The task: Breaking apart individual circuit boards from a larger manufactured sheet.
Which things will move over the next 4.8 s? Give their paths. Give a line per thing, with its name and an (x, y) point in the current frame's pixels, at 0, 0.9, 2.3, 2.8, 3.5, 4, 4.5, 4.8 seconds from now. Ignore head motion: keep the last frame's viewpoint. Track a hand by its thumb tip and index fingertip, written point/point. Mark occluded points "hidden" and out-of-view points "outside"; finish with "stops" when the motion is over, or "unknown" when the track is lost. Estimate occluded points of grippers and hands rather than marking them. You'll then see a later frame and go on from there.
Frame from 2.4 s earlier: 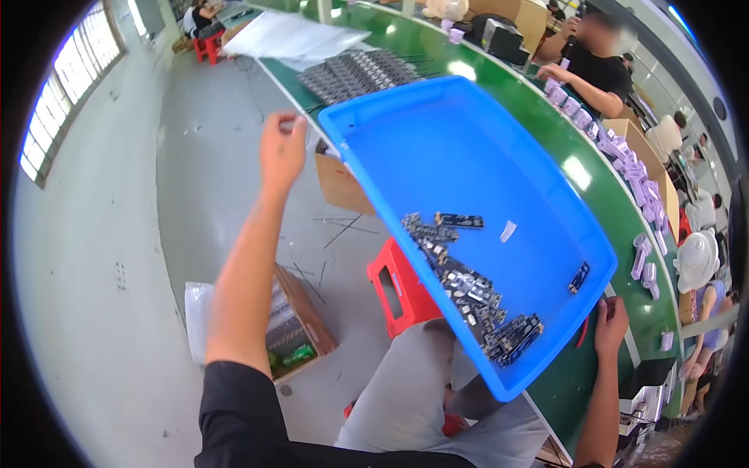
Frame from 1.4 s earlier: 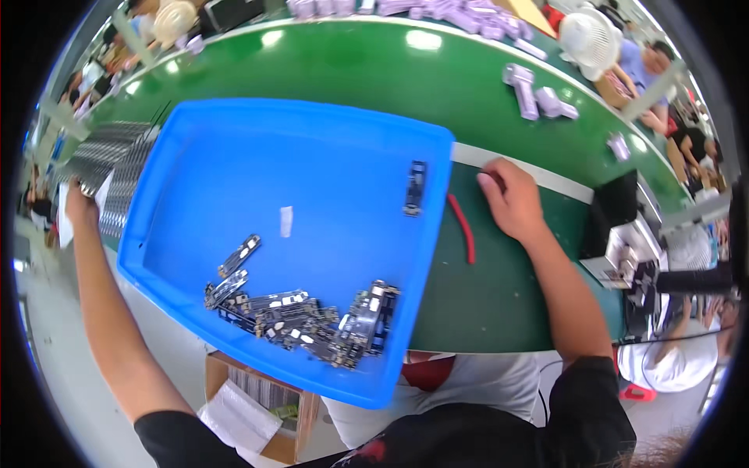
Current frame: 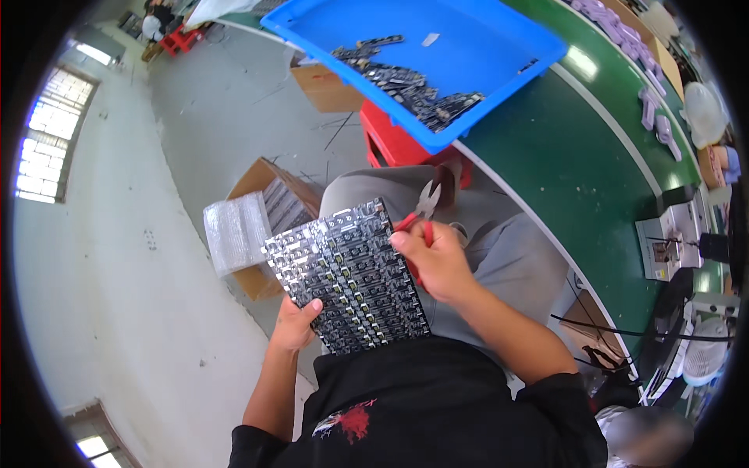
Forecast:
red-handled cutting pliers: (419, 219) (400, 232) (450, 283) (398, 239) (404, 245) (407, 248) stops
black circuit board panel: (346, 278) (361, 270) (357, 254) stops
left hand: (321, 301)/(324, 272) (369, 227)/(360, 221) (356, 220)/(353, 216) (361, 234)/(358, 228) (359, 237)/(357, 230) (360, 231)/(356, 226) stops
right hand: (397, 236)/(417, 252) (406, 246)/(395, 227) (449, 301)/(445, 283) (405, 264)/(397, 230) (410, 271)/(393, 259) (410, 270)/(397, 242) (411, 272)/(397, 245) (411, 275)/(397, 253)

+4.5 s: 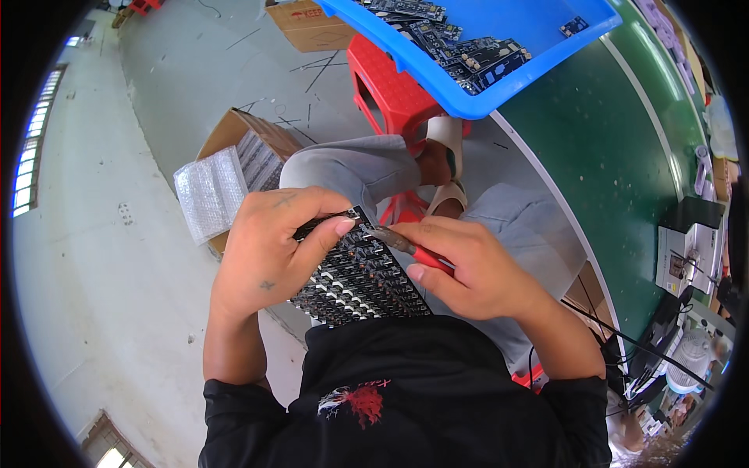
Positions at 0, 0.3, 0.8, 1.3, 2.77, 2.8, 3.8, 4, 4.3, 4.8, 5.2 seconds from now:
red-handled cutting pliers: (413, 249) (414, 248) (416, 252) (420, 259) (421, 275) (422, 274) (429, 282) (428, 286) (431, 289) (433, 294) (431, 296)
black circuit board panel: (353, 275) (354, 273) (354, 270) (350, 268) (345, 269) (347, 269) (341, 267) (341, 267) (336, 267) (331, 268) (325, 268)
left hand: (348, 222)/(342, 216) (347, 219)/(342, 213) (340, 217)/(336, 209) (336, 213)/(331, 204) (324, 206)/(321, 201) (324, 205)/(321, 200) (312, 197)/(309, 193) (309, 197)/(308, 193) (300, 196)/(299, 192) (291, 192)/(291, 188) (278, 189)/(279, 190)
right hand: (417, 269)/(399, 232) (417, 272)/(398, 240) (419, 273)/(401, 239) (423, 277)/(399, 242) (424, 293)/(400, 281) (425, 295)/(400, 285) (433, 295)/(415, 275) (435, 309)/(415, 299) (436, 306)/(418, 280) (436, 312)/(416, 293) (439, 315)/(419, 306)

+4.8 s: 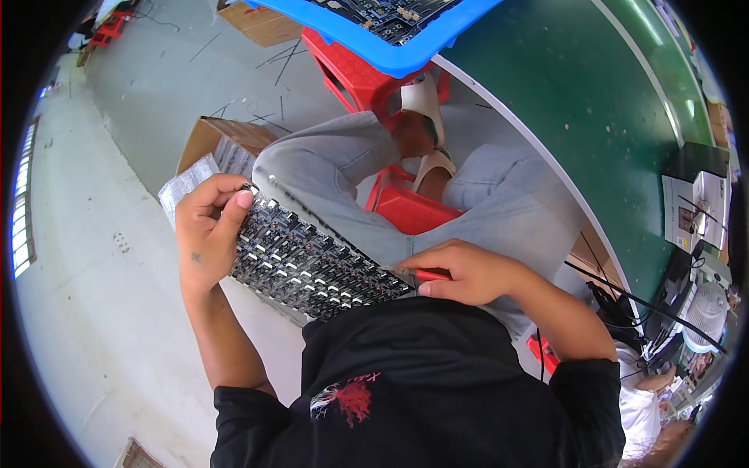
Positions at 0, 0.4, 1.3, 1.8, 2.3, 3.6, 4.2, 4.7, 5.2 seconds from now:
red-handled cutting pliers: (419, 274) (418, 276) (425, 282) (483, 196) (395, 151) (341, 201) (340, 216) (355, 220) (364, 229)
black circuit board panel: (302, 263) (298, 264) (288, 267) (251, 262) (277, 174) (285, 247) (289, 263) (295, 258) (297, 257)
left hand: (247, 193)/(248, 189) (236, 192)/(239, 193) (215, 201)/(218, 198) (160, 222)/(167, 218) (209, 228)/(226, 203) (264, 179)/(269, 168) (269, 207)/(271, 196) stops
right hand: (423, 293)/(401, 274) (428, 295)/(407, 288) (434, 295)/(415, 287) (466, 218)/(473, 199) (350, 172)/(371, 150) (333, 217)/(326, 187) (335, 236)/(325, 214) (353, 238)/(336, 214) (359, 248)/(339, 224)

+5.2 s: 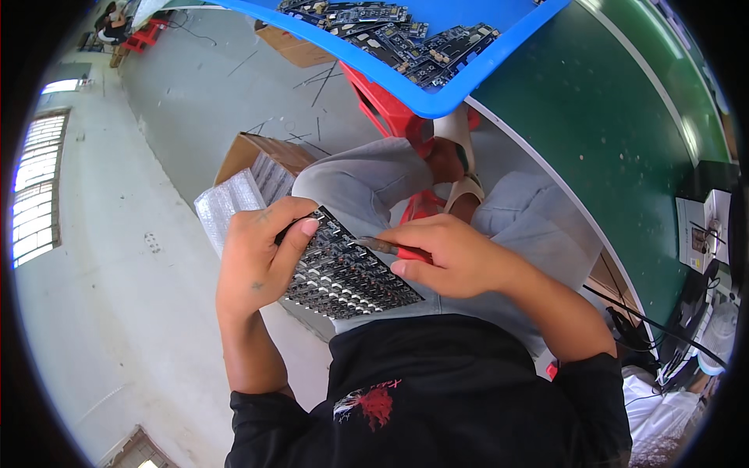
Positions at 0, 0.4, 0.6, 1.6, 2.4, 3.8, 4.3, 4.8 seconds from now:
red-handled cutting pliers: (398, 249) (402, 255) (405, 261) (406, 263) (401, 255) (407, 267) (410, 272) (414, 274)
left hand: (312, 222)/(313, 214) (312, 223)/(312, 216) (304, 218)/(306, 213) (296, 219)/(300, 213) (301, 219)/(304, 213) (300, 216)/(304, 210) (296, 214)/(300, 209) (291, 211)/(295, 207)
right hand: (393, 266)/(375, 244) (402, 279)/(390, 276) (402, 279)/(386, 259) (406, 281)/(388, 257) (401, 276)/(381, 249) (409, 289)/(395, 285) (411, 288)/(397, 280) (414, 286)/(397, 271)

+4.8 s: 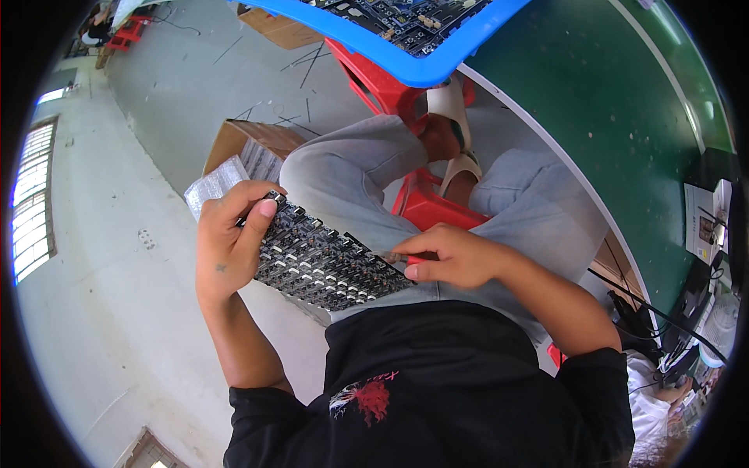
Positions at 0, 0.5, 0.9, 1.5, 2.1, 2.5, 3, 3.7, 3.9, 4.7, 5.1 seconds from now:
red-handled cutting pliers: (410, 260) (413, 261) (412, 262) (411, 265) (416, 268) (422, 273) (424, 271) (436, 176) (419, 182) (402, 194) (406, 195)
black circuit board panel: (316, 260) (313, 258) (309, 257) (300, 257) (296, 258) (294, 258) (289, 260) (253, 164) (231, 163) outside outside
left hand: (273, 200)/(277, 194) (261, 197)/(268, 194) (251, 194)/(259, 191) (236, 197)/(244, 192) (227, 199)/(236, 194) (222, 200)/(231, 196) (215, 202)/(223, 197) (188, 216)/(203, 192) (191, 216)/(206, 190) outside outside
right hand: (410, 273)/(392, 257) (415, 279)/(395, 261) (414, 281)/(395, 276) (414, 283)/(403, 285) (417, 280)/(418, 293) (423, 281)/(416, 283) (426, 283)/(422, 282) (420, 178)/(421, 176) (404, 191)/(403, 194) (380, 206)/(391, 203) (388, 204)/(395, 203)

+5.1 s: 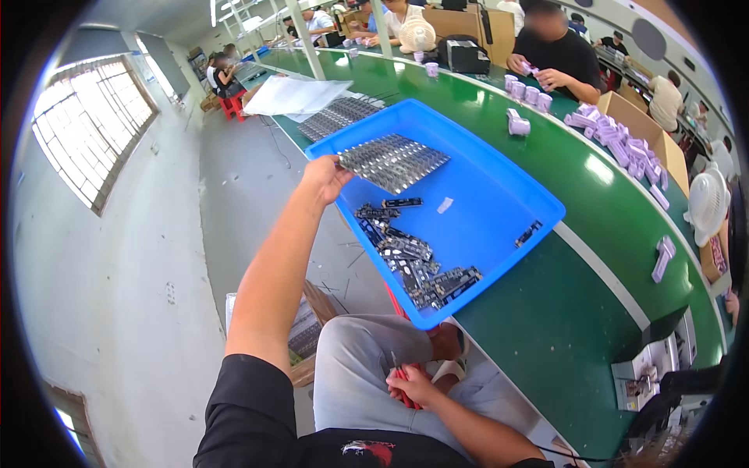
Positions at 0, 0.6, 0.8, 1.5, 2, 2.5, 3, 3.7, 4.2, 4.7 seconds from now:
red-handled cutting pliers: (400, 377) (403, 376) (403, 388) (410, 394) (415, 399) (397, 373) (390, 370) (386, 377) (394, 372) (415, 389)
black circuit board panel: (393, 161) (407, 186) stops
black circuit board panel: (339, 115) (339, 115) (339, 119) (328, 112) (318, 90) (540, 311) (546, 319) (542, 320) (558, 319) (360, 369)
black circuit board panel: hidden hidden hidden hidden hidden (597, 325) (586, 335) (555, 337) stops
left hand: (334, 155)/(343, 153) (299, 146)/(298, 150) (310, 131)/(295, 135) (310, 114)/(311, 115) (283, 99)/(295, 101) (516, 281)/(517, 268) (528, 299)/(519, 293) (543, 290)/(520, 275) (575, 273)/(561, 270) (290, 349)/(299, 309)
right hand: (386, 379)/(391, 381) (392, 380)/(393, 384) (394, 378)/(393, 381) (374, 346)/(375, 349) (386, 362)/(390, 366) (385, 369)/(395, 370) (379, 381)/(388, 376) (378, 393)/(386, 382) (384, 384)/(390, 376) (403, 391)/(407, 394)

